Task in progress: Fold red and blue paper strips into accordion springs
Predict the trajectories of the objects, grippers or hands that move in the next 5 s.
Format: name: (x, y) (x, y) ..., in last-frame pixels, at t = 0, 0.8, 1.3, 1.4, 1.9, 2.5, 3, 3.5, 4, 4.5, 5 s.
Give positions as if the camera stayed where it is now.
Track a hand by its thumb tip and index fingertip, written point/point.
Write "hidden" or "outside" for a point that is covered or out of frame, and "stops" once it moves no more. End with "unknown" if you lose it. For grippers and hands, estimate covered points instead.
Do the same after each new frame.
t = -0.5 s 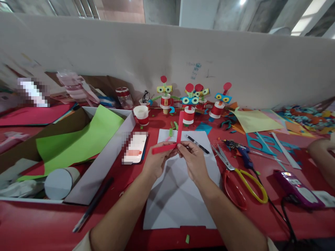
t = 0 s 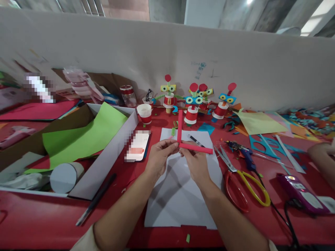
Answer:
left hand: (180, 144)/(177, 142) (177, 142)/(174, 141) (179, 145)/(177, 142) (179, 145)/(177, 140) (182, 146)/(180, 142) (177, 144)/(175, 143) (180, 145)/(178, 142) (180, 146)/(178, 145) (179, 145)/(176, 145) (188, 148)/(188, 144) (183, 146)/(184, 143)
right hand: (180, 147)/(179, 143) (180, 146)/(177, 146) (182, 145)/(180, 147) (181, 146)/(177, 146) (183, 145)/(181, 146) (178, 147)/(176, 143) (181, 147)/(181, 143) (181, 145)/(181, 147) (179, 145)/(178, 145) (180, 148)/(184, 149) (182, 144)/(184, 149)

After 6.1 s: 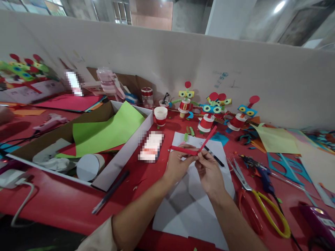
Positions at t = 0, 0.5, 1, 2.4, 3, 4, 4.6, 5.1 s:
left hand: (200, 155)/(201, 151) (199, 155)/(197, 152) (193, 151)/(189, 150) (194, 153)/(189, 152) (195, 154)/(192, 152) (194, 155)/(193, 152) (192, 154)/(189, 152) (195, 155)/(189, 151)
right hand: (198, 154)/(199, 155) (198, 153)/(196, 150) (192, 156)/(194, 148) (194, 157)/(197, 154) (198, 154)/(197, 155) (195, 154)/(194, 152) (197, 153)/(196, 152) (195, 156)/(196, 154)

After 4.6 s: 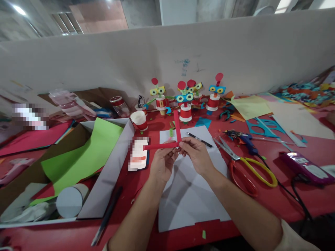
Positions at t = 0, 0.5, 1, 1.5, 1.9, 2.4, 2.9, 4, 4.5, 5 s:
left hand: (176, 147)/(172, 146) (178, 146)/(173, 145) (178, 145)/(172, 143) (179, 146)/(176, 140) (179, 147)/(177, 145) (174, 144)/(172, 144) (176, 143)/(175, 145) (179, 145)/(177, 144) (181, 145)/(179, 143) (176, 143)/(174, 144)
right hand: (179, 143)/(179, 144) (179, 148)/(179, 145) (178, 149)/(174, 145) (179, 145)/(177, 145) (179, 148)/(179, 145) (174, 150)/(176, 148) (179, 146)/(178, 149) (180, 145)/(180, 145) (181, 145)/(182, 145) (177, 149)/(179, 139)

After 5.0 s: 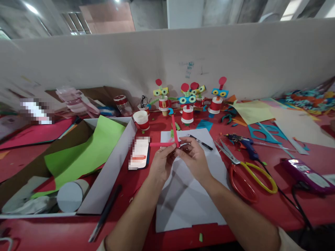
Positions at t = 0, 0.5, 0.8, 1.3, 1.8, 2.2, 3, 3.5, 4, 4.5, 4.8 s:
right hand: (177, 150)/(180, 141) (177, 149)/(177, 151) (179, 147)/(180, 154) (179, 147)/(180, 146) (180, 146)/(181, 146) (179, 148)/(181, 147) (179, 147)/(178, 146) (180, 148)/(179, 146) (176, 151)/(176, 149) stops

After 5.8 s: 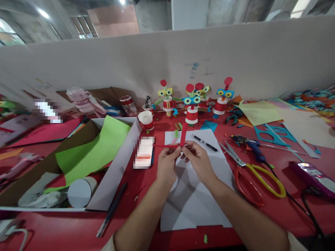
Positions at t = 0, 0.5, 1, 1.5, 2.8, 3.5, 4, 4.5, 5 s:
right hand: (183, 148)/(181, 143) (183, 148)/(182, 145) (185, 147)/(185, 150) (183, 147)/(184, 149) (183, 147)/(185, 157) (183, 150)/(183, 157) (183, 149)/(184, 146) (187, 145)/(189, 142) (185, 148)/(187, 146)

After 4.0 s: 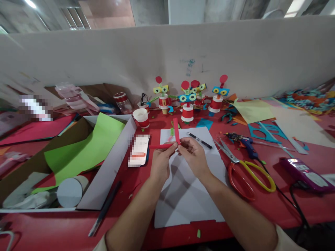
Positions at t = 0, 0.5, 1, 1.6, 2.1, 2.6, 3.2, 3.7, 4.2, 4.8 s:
right hand: (178, 146)/(179, 143) (182, 142)/(184, 140) (179, 145)/(182, 143) (179, 144)/(180, 140) (179, 145)/(180, 143) (178, 144)/(178, 146) (190, 135)/(191, 138) (190, 135)/(188, 138) (179, 148)/(179, 143) (179, 145)/(180, 146)

